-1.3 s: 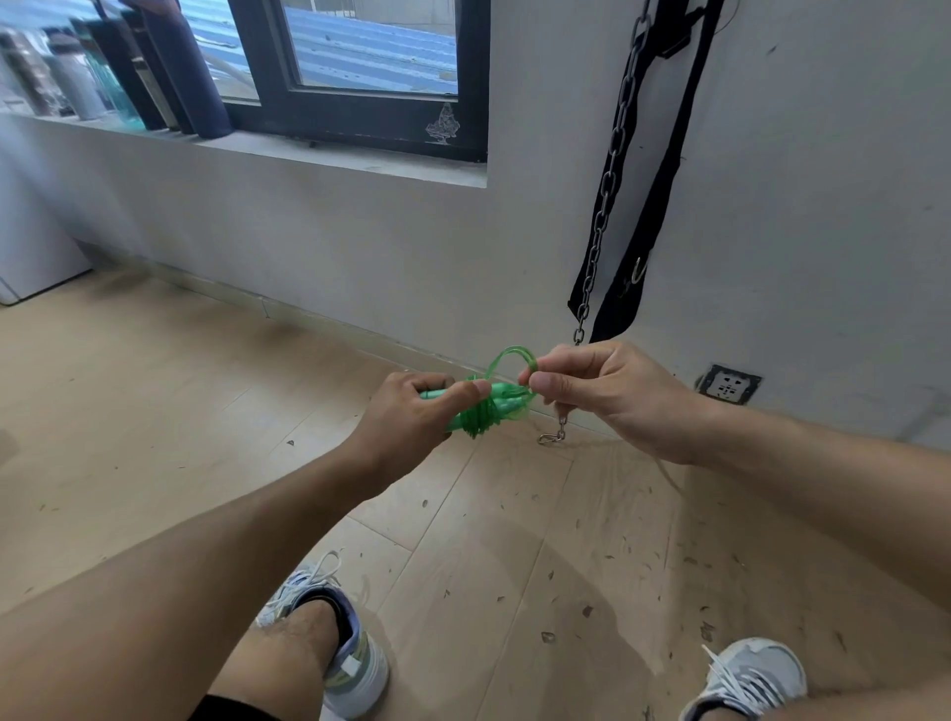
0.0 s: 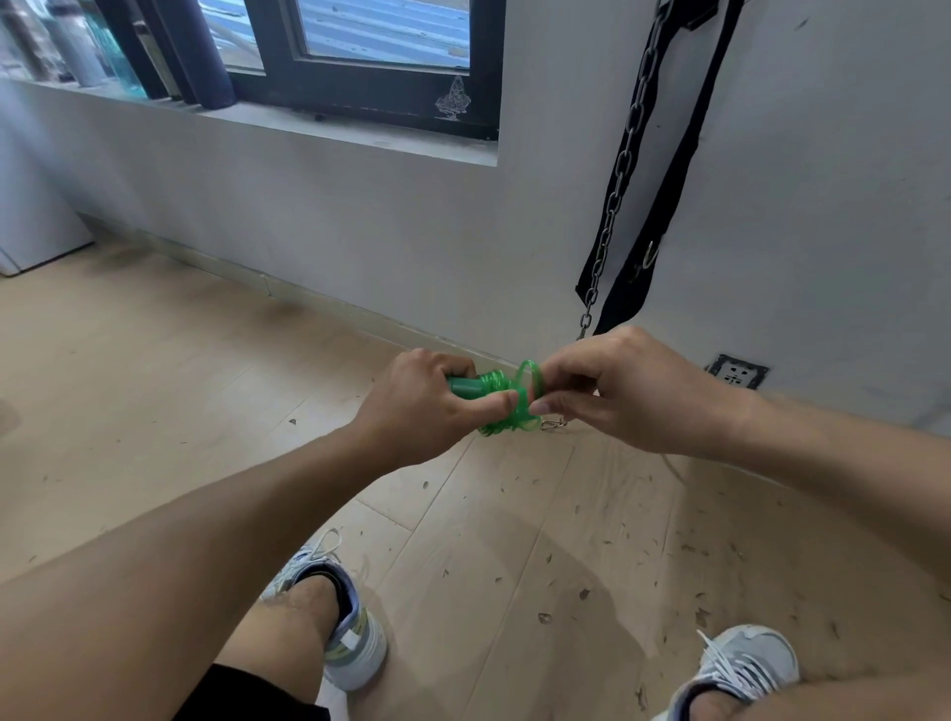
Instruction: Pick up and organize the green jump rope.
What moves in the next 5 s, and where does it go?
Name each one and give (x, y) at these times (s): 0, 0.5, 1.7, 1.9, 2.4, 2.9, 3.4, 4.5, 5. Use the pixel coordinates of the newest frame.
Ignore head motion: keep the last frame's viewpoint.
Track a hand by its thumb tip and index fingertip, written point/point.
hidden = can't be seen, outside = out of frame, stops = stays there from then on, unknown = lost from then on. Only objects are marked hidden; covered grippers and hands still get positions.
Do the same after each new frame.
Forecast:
green jump rope: (499, 401) (499, 402) (493, 411) (486, 410) (495, 411) (500, 421) (492, 404) (495, 418) (548, 487)
left hand: (517, 392)/(466, 415) (514, 400)/(468, 417) (505, 395)/(464, 419) (496, 398)/(457, 421) (506, 402)/(466, 422) (513, 420)/(470, 432) (500, 384)/(471, 421) (489, 399)/(484, 410) (577, 417)/(578, 415)
right hand: (535, 406)/(528, 403) (537, 402)/(528, 398) (538, 411)/(530, 399) (544, 405)/(536, 396) (544, 414)/(539, 406) (538, 430)/(535, 433) (544, 433)/(528, 395) (565, 344)/(562, 350) (588, 397)/(584, 400)

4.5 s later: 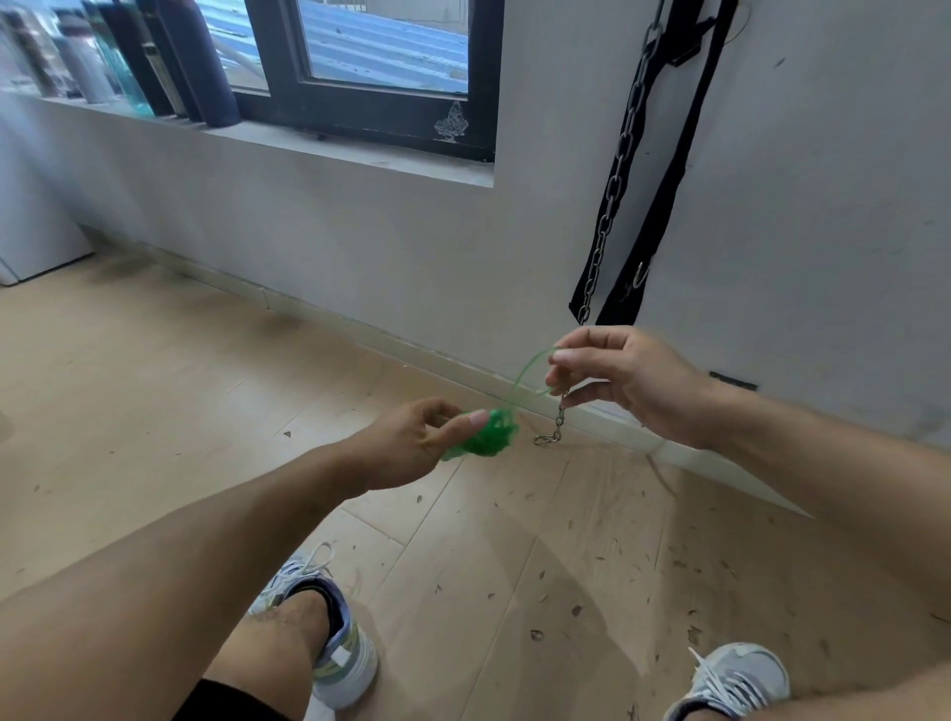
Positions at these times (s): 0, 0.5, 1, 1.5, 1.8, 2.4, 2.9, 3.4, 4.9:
green jump rope: (487, 433) (536, 500) (553, 462) (620, 463) (603, 393) (767, 81) hidden hidden hidden
left hand: (482, 414)/(477, 424) (567, 433)/(568, 431) (586, 376)/(578, 369) (640, 369)/(632, 367) (600, 335)/(597, 338) outside unknown
right hand: (556, 362)/(552, 367) (577, 413)/(574, 416) (600, 379)/(593, 370) (647, 380)/(648, 373) (623, 337)/(623, 329) outside unknown

